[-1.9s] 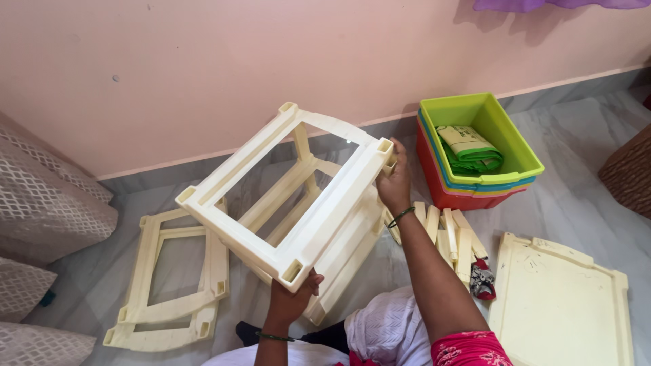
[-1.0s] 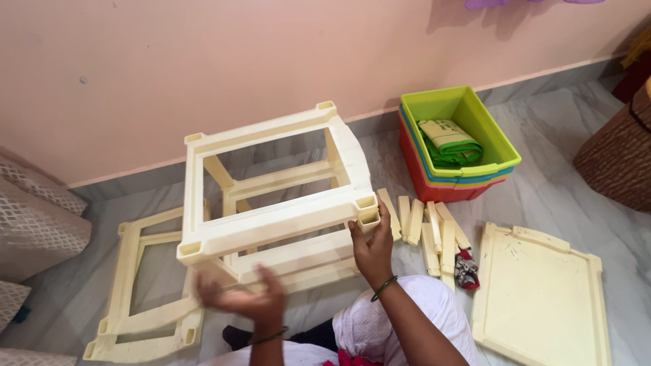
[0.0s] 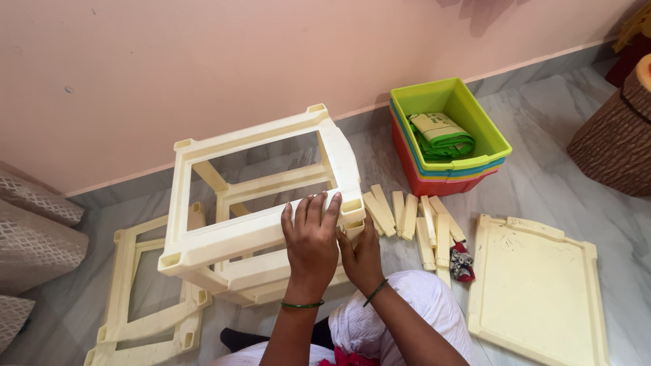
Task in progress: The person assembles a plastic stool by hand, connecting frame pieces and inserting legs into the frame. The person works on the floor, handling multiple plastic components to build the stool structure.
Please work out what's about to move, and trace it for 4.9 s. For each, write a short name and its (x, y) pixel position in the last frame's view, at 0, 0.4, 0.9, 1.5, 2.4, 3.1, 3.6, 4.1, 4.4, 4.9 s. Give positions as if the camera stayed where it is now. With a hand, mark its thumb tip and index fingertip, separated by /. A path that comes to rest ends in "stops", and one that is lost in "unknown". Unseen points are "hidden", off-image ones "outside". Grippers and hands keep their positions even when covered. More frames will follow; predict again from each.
cream plastic stool frame assembly: (264, 208) (263, 211) (264, 212) (262, 199) (262, 192) (260, 193) (260, 202) (255, 208) stops
left hand: (332, 222)/(335, 193) (333, 228)/(336, 201) (335, 229)/(333, 204) (296, 237)/(275, 210) (296, 245)/(287, 241) (304, 227)/(290, 219) (331, 208)/(321, 189) (317, 231)/(313, 204) (315, 230)/(313, 208) (314, 224)/(314, 206)
right hand: (338, 232)/(356, 206) (335, 232)/(354, 207) (341, 235)/(354, 218) (315, 265)/(325, 254) (315, 216)/(315, 209) (335, 190)/(353, 163) (337, 208)/(352, 183) (334, 221)/(345, 194) stops

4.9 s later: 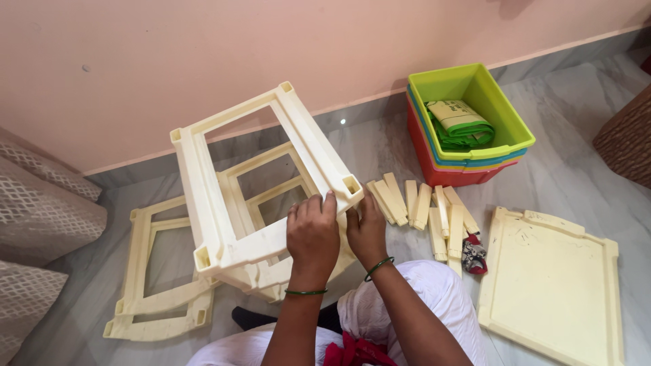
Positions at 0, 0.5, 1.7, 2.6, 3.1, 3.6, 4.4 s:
cream plastic stool frame assembly: (269, 193) (270, 192) (266, 188) (260, 190) (247, 193) (250, 194) (273, 185)
left hand: (329, 210)/(329, 192) (313, 230)/(293, 205) (241, 185)/(217, 167) (230, 207)/(235, 193) (246, 207)/(249, 200) (227, 198)/(230, 192) (239, 199)/(226, 207)
right hand: (351, 207)/(359, 184) (341, 233)/(362, 204) (309, 168)/(323, 137) (256, 263)/(256, 247) (302, 199)/(308, 213) (267, 249)/(262, 230) (347, 192)/(343, 177)

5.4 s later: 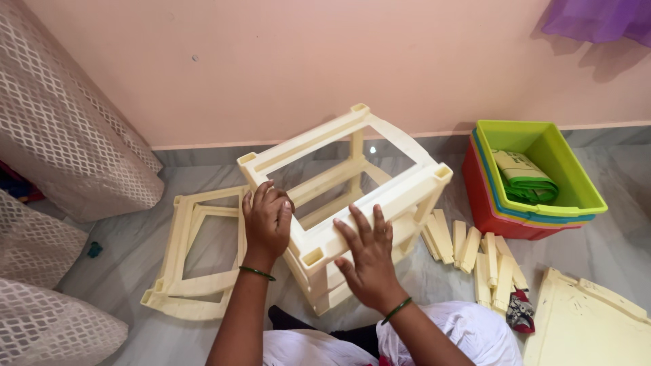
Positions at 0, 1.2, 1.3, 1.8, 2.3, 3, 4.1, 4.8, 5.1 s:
cream plastic leg: (439, 239) (439, 239) hidden hidden hidden (438, 239) (438, 247) (500, 183) (451, 160)
left hand: (286, 205)/(291, 211) (333, 210)/(311, 221) (344, 211)/(320, 224) (356, 200)/(335, 219) (355, 213)/(341, 209) (434, 264)/(434, 260) (437, 276)/(429, 262) (458, 233)/(453, 200) (429, 204)/(424, 181)
right hand: (332, 258)/(335, 221) (381, 245)/(388, 225) (392, 237)/(400, 217) (408, 217)/(414, 201) (415, 224)/(436, 193) (446, 251)/(446, 245) (427, 259)/(436, 260) (467, 209)/(463, 186) (429, 183)/(427, 167)

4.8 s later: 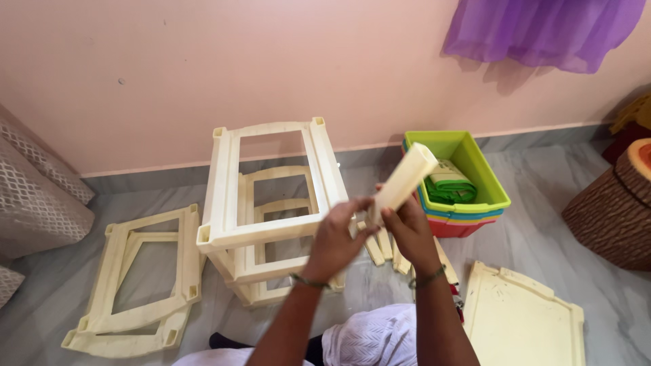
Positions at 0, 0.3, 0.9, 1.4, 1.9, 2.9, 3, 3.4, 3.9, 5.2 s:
cream plastic leg: (402, 183) (363, 165) (348, 169) (352, 179) (351, 178) (352, 184) stops
cream plastic leg: (428, 257) (428, 257) (428, 257) (428, 257) (428, 257) (428, 257) (428, 257) (428, 257) (431, 251) (413, 234)
left hand: (376, 231)/(369, 202) (352, 207)/(347, 186) (351, 210)/(340, 190) (350, 212)/(341, 193) (349, 211)/(338, 193) (403, 259)/(401, 244) (412, 263)/(410, 248) (423, 280)/(418, 268) (422, 285)/(420, 266) (392, 274)/(386, 259)
right hand: (384, 209)/(381, 189) (351, 188)/(351, 174) (341, 198)/(342, 185) (342, 208)/(346, 189) (340, 207)/(343, 188) (393, 248)/(396, 233) (405, 251)/(407, 239) (428, 264)/(426, 260) (419, 265)/(420, 265) (414, 255)/(424, 250)

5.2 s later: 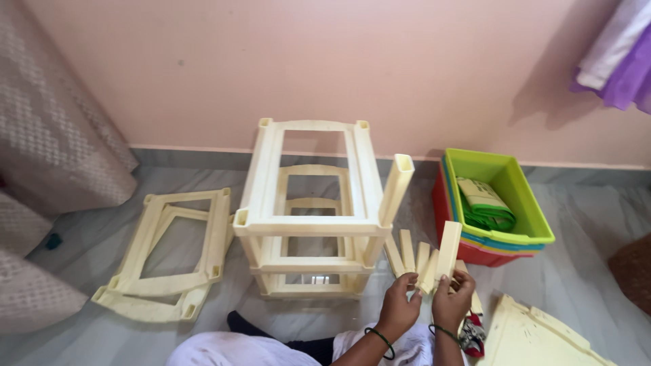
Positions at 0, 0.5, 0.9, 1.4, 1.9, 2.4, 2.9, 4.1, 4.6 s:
cream plastic stool frame assembly: (310, 201) (310, 201) (310, 201) (327, 200) (329, 196) (327, 197) (331, 197) (322, 198) (326, 202)
cream plastic leg: (447, 254) (403, 284) (317, 253) (193, 172) (190, 169) (200, 163) (202, 166) (225, 152) (225, 152)
left hand: (421, 291)/(416, 274) (415, 295)/(405, 263) (335, 270)/(322, 230) (242, 202)/(233, 170) (242, 203)/(233, 175) (247, 201)/(240, 175) (249, 203)/(245, 184) (271, 219)/(246, 201) (265, 213)/(242, 198)
right hand: (445, 276)/(456, 272) (398, 284)/(412, 272) (334, 273)/(339, 254) (240, 210)/(242, 172) (241, 212)/(244, 178) (246, 200)/(244, 174) (229, 202)/(233, 174) (367, 219)/(407, 210) (376, 234)/(389, 223)

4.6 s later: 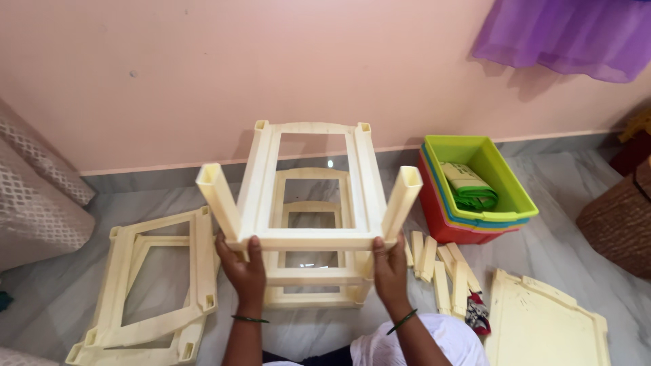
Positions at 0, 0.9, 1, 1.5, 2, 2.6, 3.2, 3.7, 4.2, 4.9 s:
cream plastic stool frame assembly: (311, 208) (300, 211) (300, 212) (296, 223) (292, 226) (277, 226) (285, 228) stops
cream plastic leg: (460, 287) (460, 287) (460, 287) (460, 287) (460, 287) (460, 287) (460, 287) (458, 285) (457, 283) (443, 247)
left hand: (255, 238)/(225, 225) (351, 262)/(336, 251) (344, 268)/(329, 256) (293, 285)/(287, 266) (236, 282)/(229, 255) (291, 292)/(251, 281) (453, 304)/(457, 304) (455, 304)/(450, 288) (456, 308)/(458, 286) (439, 276)/(433, 260)
right hand: (378, 240)/(387, 224) (350, 279)/(354, 247) (353, 268)/(359, 240) (374, 224)/(369, 197) (355, 251)/(357, 224) (379, 269)/(382, 252) (478, 277)/(473, 276) (458, 286)/(461, 285) (446, 288)/(459, 289) (433, 261)/(435, 252)

